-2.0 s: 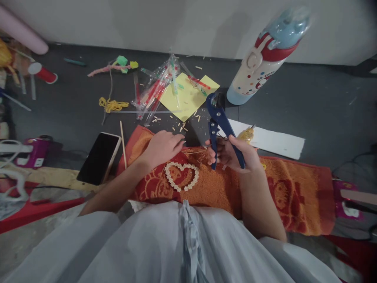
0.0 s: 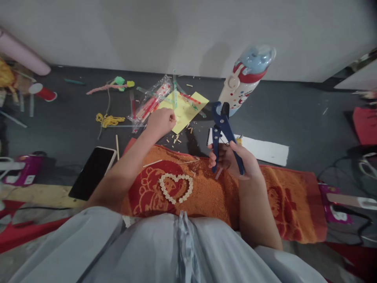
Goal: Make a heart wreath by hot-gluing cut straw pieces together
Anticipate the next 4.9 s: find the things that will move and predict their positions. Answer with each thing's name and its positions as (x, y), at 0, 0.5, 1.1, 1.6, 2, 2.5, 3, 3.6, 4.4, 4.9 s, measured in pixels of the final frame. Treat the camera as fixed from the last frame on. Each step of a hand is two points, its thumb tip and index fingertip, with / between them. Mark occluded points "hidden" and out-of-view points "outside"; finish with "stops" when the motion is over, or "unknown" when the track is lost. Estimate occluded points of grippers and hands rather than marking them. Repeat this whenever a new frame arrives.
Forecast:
blue cutting pliers: (222, 124) (217, 125) (217, 125) (215, 128) (211, 127) (209, 132) (197, 146) (189, 154) (180, 160) (182, 155)
short thin cream straw stick: (153, 164) (153, 164) (153, 164) (153, 164) (153, 164) (153, 164) (153, 164) (159, 155) (156, 153) (130, 149)
left hand: (174, 120)/(175, 121) (179, 114)/(178, 117) (175, 116)/(177, 116) (161, 105)/(162, 108) (150, 134)/(151, 135) (143, 139)/(147, 138) (156, 166)/(155, 167) (161, 157)/(162, 152) (159, 157)/(162, 153) (131, 155)/(135, 154)
right hand: (229, 142)/(215, 149) (225, 143)/(209, 149) (225, 143)/(209, 150) (223, 145)/(206, 151) (219, 146)/(203, 154) (216, 149)/(200, 158) (205, 163)/(195, 167) (191, 177)/(192, 170) (184, 183)/(185, 167) (190, 173)/(196, 159)

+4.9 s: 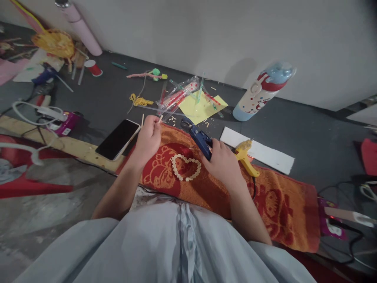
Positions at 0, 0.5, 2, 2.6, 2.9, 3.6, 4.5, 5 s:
blue cutting pliers: (199, 137) (191, 143) (218, 132) (210, 112) (209, 114) (212, 110) (211, 114) (211, 114)
short thin cream straw stick: (160, 119) (177, 133) (164, 129) (166, 138) stops
left hand: (160, 124)/(162, 125) (179, 134)/(176, 136) (165, 134)/(164, 132) (161, 141)/(164, 140) (161, 141)/(163, 141) (161, 140)/(164, 140) (162, 139)/(163, 139) (163, 138)/(163, 137)
right hand: (202, 153)/(209, 144) (196, 158)/(203, 147) (216, 144)/(230, 143) (210, 122)/(223, 117) (209, 125)/(223, 116) (202, 116)/(200, 117) (215, 113)/(215, 116) (246, 161)/(254, 156)

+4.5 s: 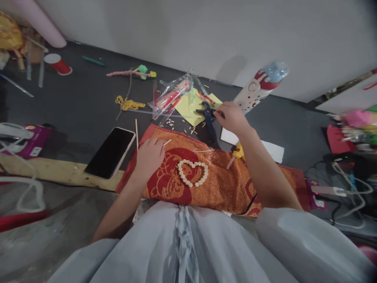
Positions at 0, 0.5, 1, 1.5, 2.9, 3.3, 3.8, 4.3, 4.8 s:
yellow hot glue gun: (239, 152) (239, 152) (247, 149) (278, 147) (232, 145) (231, 145) (236, 150) (244, 169) (232, 169)
small cut straw piece: hidden hidden hidden hidden hidden hidden (193, 136) (190, 149) (188, 156)
left hand: (164, 146)/(164, 145) (165, 145)/(164, 144) (176, 147)/(176, 146) (173, 144)/(172, 144) (175, 126)/(175, 127) (175, 128)/(174, 130) (193, 135)/(189, 140) (193, 149)/(187, 149) (190, 160)/(187, 153)
right hand: (216, 113)/(215, 116) (248, 157)/(254, 151) (246, 156)/(247, 154) (270, 151)/(262, 150) (228, 153)/(220, 149) (226, 153)/(220, 150) (232, 158)/(221, 159) (236, 178)/(221, 176) (229, 178)/(216, 177)

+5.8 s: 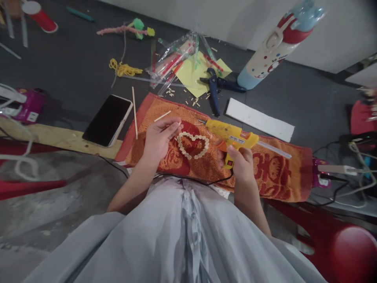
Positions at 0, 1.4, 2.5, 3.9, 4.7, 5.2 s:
yellow hot glue gun: (232, 136) (214, 135) (212, 141) (213, 145) stops
small cut straw piece: (180, 123) (159, 129) (160, 126) (162, 128) (164, 127) (165, 127)
left hand: (181, 124)/(178, 120) (160, 131)/(156, 124) (160, 127)/(153, 122) (161, 132)/(153, 127) (163, 131)/(156, 127) (164, 131)/(156, 126)
right hand: (228, 146)/(218, 149) (211, 147)/(203, 149) (207, 157)/(199, 162) (210, 160)/(203, 165) stops

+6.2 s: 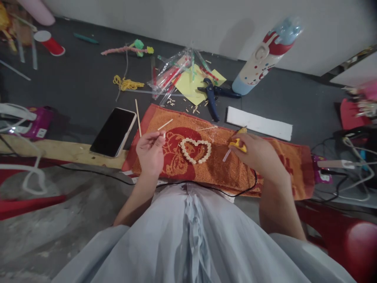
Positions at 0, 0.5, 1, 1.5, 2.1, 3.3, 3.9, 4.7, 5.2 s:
small cut straw piece: (164, 135) (144, 141) (141, 142) (156, 138) (167, 140) (172, 143) (169, 140) (175, 142) (182, 142)
small cut straw piece: hidden hidden hidden (169, 134) (170, 138) (174, 142) (171, 140) (176, 142) (184, 141)
left hand: (165, 138)/(157, 135) (144, 143)/(138, 141) (140, 145)/(135, 143) (157, 143)/(150, 139) (165, 143)/(159, 143) (172, 146)/(169, 148) (169, 143)/(160, 143) (175, 144)/(168, 141) (179, 140)/(173, 137)
right hand: (230, 147)/(231, 141) (181, 144)/(183, 144) (174, 140)/(173, 141) (170, 136)/(172, 133) (170, 141)/(173, 140) (173, 143)/(176, 143) (175, 141)/(173, 139) (179, 143)/(177, 140) (188, 149)/(182, 148)

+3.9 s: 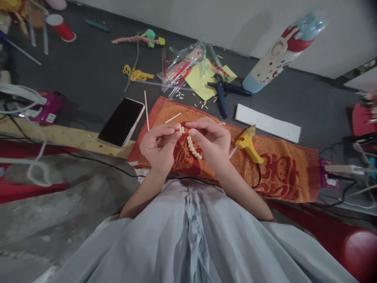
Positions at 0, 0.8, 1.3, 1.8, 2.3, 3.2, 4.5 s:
yellow hot glue gun: (247, 141) (247, 141) (247, 141) (247, 141) (247, 141) (247, 141) (274, 142)
small cut straw piece: (181, 130) (187, 132) (194, 132) (193, 135) (192, 139) (195, 137) (214, 135)
small cut straw piece: (183, 130) (189, 132) (195, 132) (195, 135) (193, 139) (196, 137) (215, 136)
left hand: (181, 133)/(171, 132) (188, 134)/(180, 130) (191, 130)/(184, 128) (195, 134)/(185, 129) (197, 142)/(182, 126) (196, 138)/(195, 139) (217, 135)/(211, 137)
right hand: (188, 131)/(185, 129) (191, 133)/(189, 130) (199, 140)/(194, 139) (200, 142)/(194, 144) (195, 144)/(190, 141) (197, 138)/(195, 137) (270, 149)/(264, 150)

